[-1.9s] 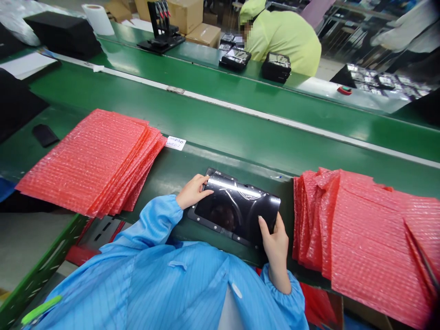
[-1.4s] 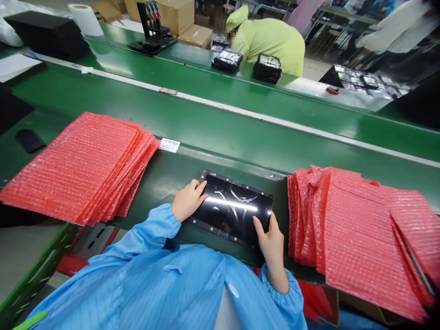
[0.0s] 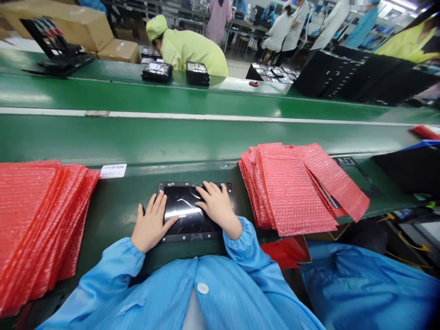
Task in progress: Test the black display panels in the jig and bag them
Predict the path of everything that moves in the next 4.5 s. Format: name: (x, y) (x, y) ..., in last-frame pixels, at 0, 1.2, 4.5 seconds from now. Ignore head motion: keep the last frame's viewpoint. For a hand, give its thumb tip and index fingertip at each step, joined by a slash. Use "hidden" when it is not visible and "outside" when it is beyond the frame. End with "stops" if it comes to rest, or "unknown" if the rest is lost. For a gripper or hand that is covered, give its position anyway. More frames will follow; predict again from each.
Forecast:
black display panel with silver back: (194, 210) (182, 193) (123, 145)
red bubble wrap bag: (294, 191) (294, 191) (288, 184)
left hand: (175, 216)/(166, 194) (139, 194)/(145, 187) unknown
right hand: (198, 202)/(200, 189) (221, 220)/(217, 221) (296, 189)/(298, 187)

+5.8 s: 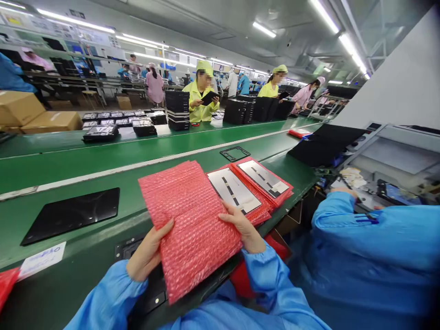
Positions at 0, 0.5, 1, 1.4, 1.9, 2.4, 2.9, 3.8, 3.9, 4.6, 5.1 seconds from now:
black display panel with silver back: hidden (172, 217) (170, 219) (168, 230) (165, 262) (153, 248) (157, 246) (152, 252) (151, 254) (159, 230) (151, 218)
red bubble wrap bag: (189, 225) (103, 268) hidden hidden hidden hidden hidden hidden hidden hidden hidden
clear protective film: hidden hidden hidden hidden hidden hidden hidden (158, 245) (159, 212) (157, 226) (151, 218)
left hand: (176, 225)/(177, 215) (79, 271)/(90, 258) outside outside (99, 274)/(111, 265) (111, 247)/(119, 241) (109, 250)/(115, 237) (140, 300)/(168, 268) (121, 219)/(137, 190) (97, 206)/(107, 198) (170, 232)/(166, 209)
right hand: (218, 217)/(212, 201) (188, 226)/(183, 217) (185, 223)/(184, 212) (184, 230)/(183, 216) (178, 269)/(166, 288) (187, 230)/(182, 222) (190, 230)/(187, 221) unknown

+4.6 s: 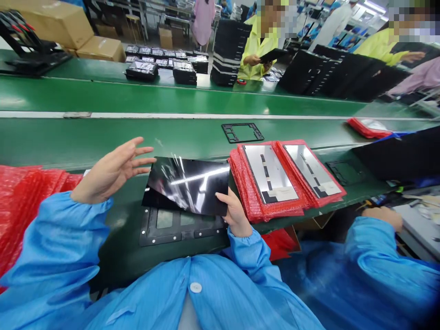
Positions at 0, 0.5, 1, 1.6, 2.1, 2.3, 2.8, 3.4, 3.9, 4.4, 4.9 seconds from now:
black display panel with silver back: (188, 186) (182, 172) (186, 168) (191, 168) (198, 163) (214, 156) (226, 158) (191, 206) (188, 211) stops
black plastic frame: (243, 133) (243, 133) (243, 133) (227, 128) (188, 130) (167, 178) (182, 210) hidden hidden hidden hidden
clear protective film: (186, 182) (182, 172) hidden hidden hidden hidden hidden hidden hidden hidden hidden
left hand: (136, 145)/(144, 139) (197, 192)/(197, 168) (194, 132)/(189, 129) (214, 128)/(206, 121) (163, 137)/(166, 137) (136, 179)/(142, 168) (152, 204)/(155, 195) (141, 192)/(164, 191) (156, 209)/(156, 196) (157, 210)/(155, 198) (157, 212)/(154, 200)
right hand: (217, 194)/(215, 181) (206, 184)/(207, 172) (219, 176)/(216, 174) (224, 175)/(218, 172) (226, 175)/(222, 173) (235, 175)/(228, 174) (232, 199)/(247, 183) (219, 202)/(219, 192) (210, 208)/(221, 191) stops

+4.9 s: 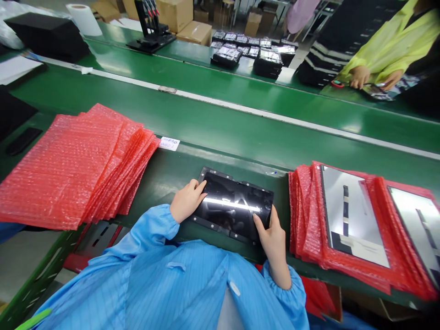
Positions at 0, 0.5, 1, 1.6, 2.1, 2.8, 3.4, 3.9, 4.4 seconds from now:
black display panel with silver back: (233, 206) (232, 205) (229, 204) (230, 204) (237, 202) (231, 186) (235, 189) (246, 188) (238, 152)
left hand: (205, 194)/(205, 182) (205, 192)/(205, 182) (206, 206)/(208, 181) (208, 198)/(204, 179) (205, 183)/(208, 173) (194, 169)/(195, 158) (212, 187)/(211, 179) (224, 185)/(224, 180) (221, 162)/(220, 151)
right hand: (255, 215)/(272, 205) (255, 215)/(264, 202) (249, 223)/(261, 203) (231, 190)/(232, 182) (278, 207)/(280, 198) (271, 227)/(268, 240) (287, 222)/(279, 237) (294, 221)/(291, 208) (316, 228)/(305, 225)

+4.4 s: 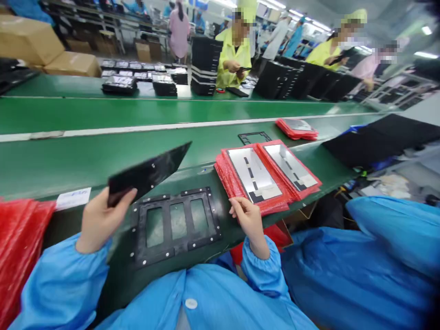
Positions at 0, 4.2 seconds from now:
black display panel with silver back: (150, 174) outside
black display panel with silver back: (253, 173) (171, 185)
left hand: (134, 192)/(130, 183) (178, 147)/(177, 153)
right hand: (233, 200)/(230, 202) (205, 189)/(201, 185)

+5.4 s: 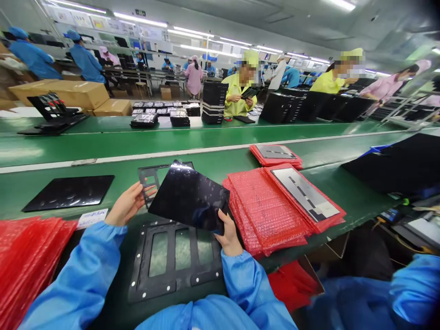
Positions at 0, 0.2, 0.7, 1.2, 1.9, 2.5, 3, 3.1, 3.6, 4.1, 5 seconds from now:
black display panel with silver back: (190, 196) (195, 194) (209, 194) (180, 246) (182, 252) (183, 249) (182, 250) (178, 251) (180, 249) (177, 253) (174, 254)
black plastic frame: (164, 182) (152, 218) (171, 252) hidden hidden hidden hidden hidden hidden hidden hidden
left hand: (146, 185)/(150, 180) (128, 219)/(130, 207) (145, 244)/(148, 239) (131, 231)/(155, 226) (149, 246)/(148, 234) (150, 251)/(148, 238) (151, 249)/(149, 239) (150, 248)/(149, 239) (154, 272)/(148, 238) (156, 260)/(146, 237) (142, 252)/(146, 238)
right hand: (217, 210)/(218, 203) (221, 209)/(221, 204) (229, 216)/(228, 211) (208, 241)/(210, 227) (204, 246)/(214, 226) (205, 247)/(218, 229) (205, 248)/(211, 229) (204, 249)/(205, 232) (208, 261)/(208, 232) (177, 243)/(174, 228) (181, 228)/(178, 220)

